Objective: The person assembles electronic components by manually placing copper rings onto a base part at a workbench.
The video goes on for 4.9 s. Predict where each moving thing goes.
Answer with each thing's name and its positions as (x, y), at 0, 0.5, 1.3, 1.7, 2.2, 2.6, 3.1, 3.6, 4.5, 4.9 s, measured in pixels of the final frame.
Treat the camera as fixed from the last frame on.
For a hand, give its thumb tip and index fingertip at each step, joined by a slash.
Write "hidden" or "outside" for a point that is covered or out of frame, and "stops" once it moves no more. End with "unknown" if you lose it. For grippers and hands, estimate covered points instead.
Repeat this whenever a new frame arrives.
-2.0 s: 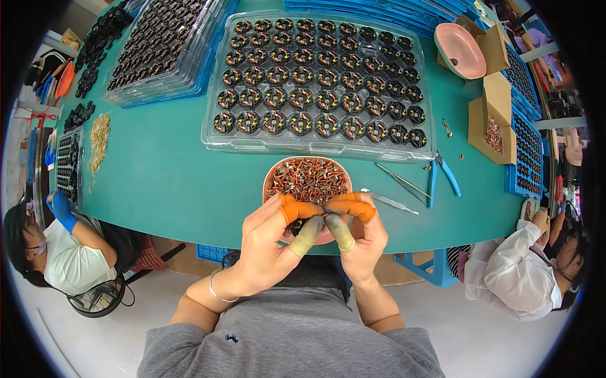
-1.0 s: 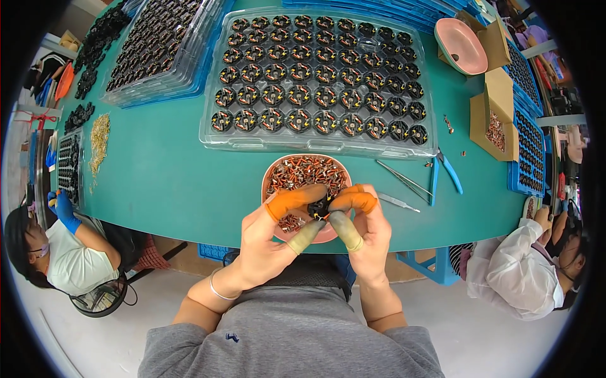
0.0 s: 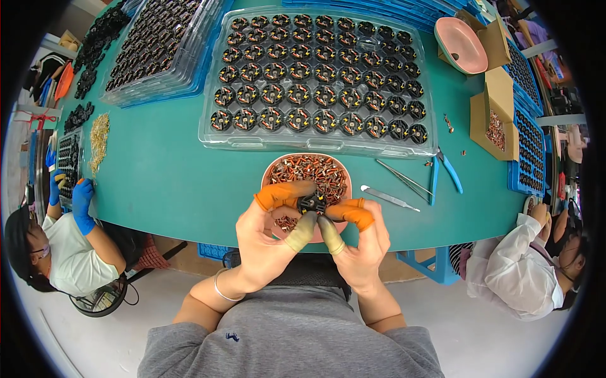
right hand: (326, 218)/(338, 210) (325, 216)/(338, 207) (323, 224)/(336, 213) (328, 225)/(339, 205) (327, 217)/(340, 197) (322, 218)/(334, 194) (323, 220)/(335, 195) (315, 222)/(335, 197) (322, 210)/(332, 185) (321, 218)/(333, 192)

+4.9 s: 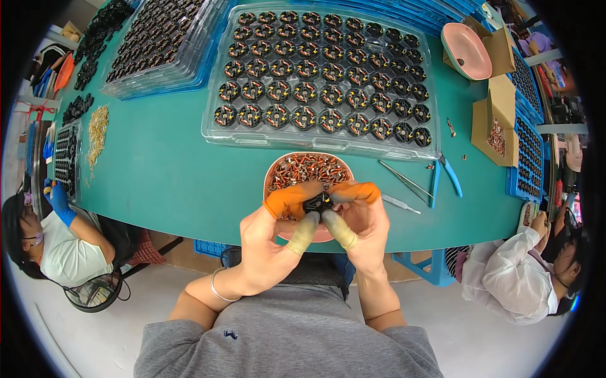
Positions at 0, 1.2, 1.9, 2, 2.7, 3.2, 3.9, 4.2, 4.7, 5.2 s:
round black plastic base part: (318, 203) (280, 186) (303, 229) (306, 231) (308, 218) (309, 224) (324, 197) (325, 199) (321, 201) (317, 198)
small copper coil component: hidden hidden hidden (321, 222) (330, 210) (332, 206) (329, 205) (329, 208) hidden hidden
left hand: (312, 218)/(309, 188) (290, 191)/(289, 165) (309, 218)/(311, 211) (311, 221)/(315, 215) (316, 220)/(316, 202) (326, 217)/(319, 200) (318, 216)/(315, 182) (320, 221)/(317, 183) (321, 218)/(317, 183) (314, 208)/(308, 178)
right hand: (323, 218)/(337, 192) (317, 212)/(321, 198) (315, 236)/(318, 213) (319, 236)/(323, 211) (327, 219)/(338, 204) (331, 211)/(342, 198) (333, 210)/(337, 196) (335, 212)/(338, 199) (330, 213)/(335, 199) (327, 214)/(341, 205)

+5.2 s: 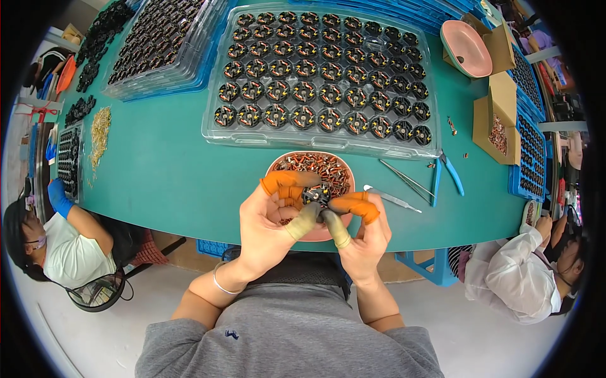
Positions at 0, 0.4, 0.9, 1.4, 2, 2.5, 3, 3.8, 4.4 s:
right hand: (327, 213)/(341, 204) (329, 217)/(343, 206) (330, 218)/(342, 208) (329, 221)/(340, 201) (331, 217)/(343, 195) (331, 213)/(345, 192) (327, 214)/(347, 193) (328, 215)/(344, 189) (328, 215)/(342, 187)

